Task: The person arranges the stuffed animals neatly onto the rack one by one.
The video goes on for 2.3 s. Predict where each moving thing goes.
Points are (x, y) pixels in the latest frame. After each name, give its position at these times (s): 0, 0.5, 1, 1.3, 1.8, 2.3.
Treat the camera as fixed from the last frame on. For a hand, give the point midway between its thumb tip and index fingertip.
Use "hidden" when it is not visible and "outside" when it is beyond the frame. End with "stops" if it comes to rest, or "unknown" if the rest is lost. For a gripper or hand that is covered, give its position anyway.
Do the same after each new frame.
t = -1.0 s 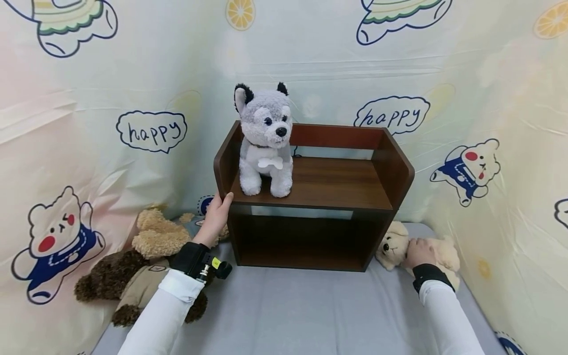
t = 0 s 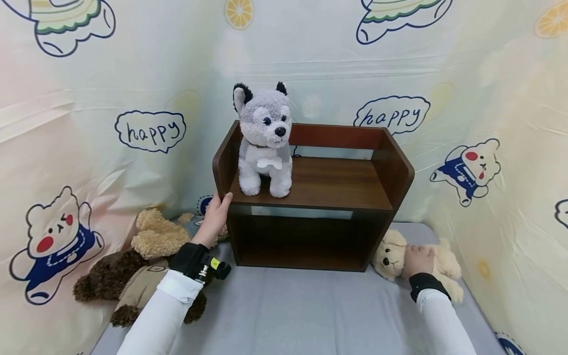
cream plush puppy: (414, 259) (420, 262) (423, 264) (424, 265) (417, 271) (411, 275)
right hand: (398, 259) (404, 263) (408, 265) (409, 268) (397, 271) (393, 273)

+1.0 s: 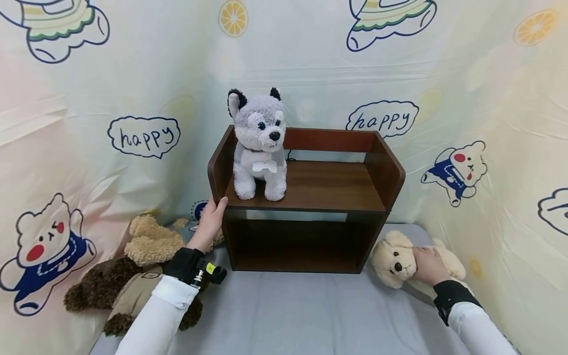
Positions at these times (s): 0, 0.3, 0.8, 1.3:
cream plush puppy: (416, 263) (417, 265) (410, 270) (404, 274)
right hand: (401, 265) (402, 268) (391, 271) (387, 273)

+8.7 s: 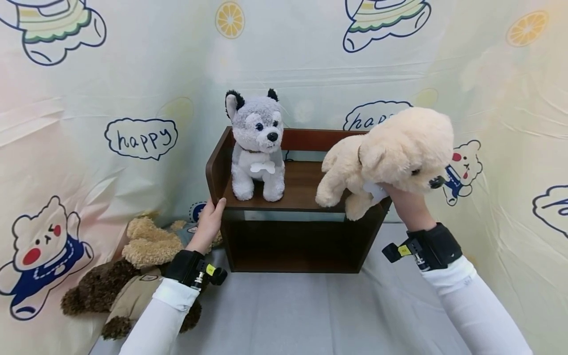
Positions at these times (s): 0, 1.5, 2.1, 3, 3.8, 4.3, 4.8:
cream plush puppy: hidden (348, 152) (338, 151) stops

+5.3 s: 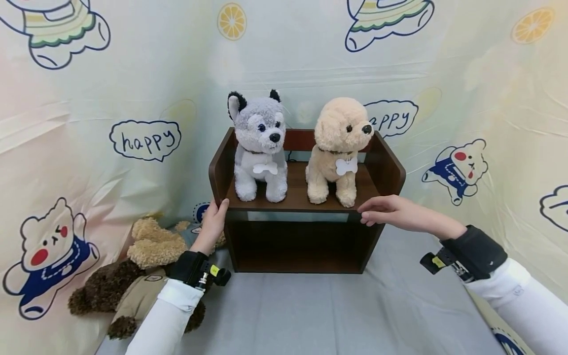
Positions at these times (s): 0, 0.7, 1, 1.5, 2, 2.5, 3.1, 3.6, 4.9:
right hand: (355, 215) (384, 209) (395, 200) (405, 192) (405, 193) (402, 196) (393, 200) (391, 195) (377, 195)

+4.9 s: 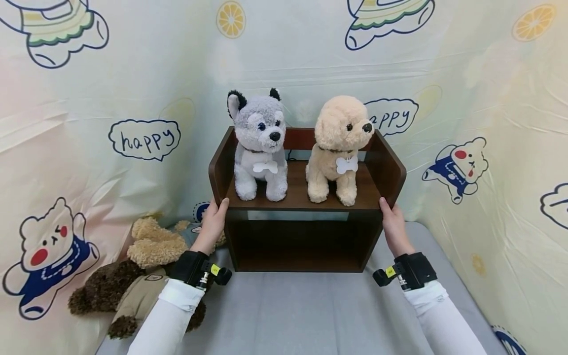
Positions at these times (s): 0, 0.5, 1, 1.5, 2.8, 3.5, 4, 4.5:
left hand: (215, 193) (216, 193) (216, 193) (217, 195) (212, 217) (188, 232) (174, 240) (155, 241)

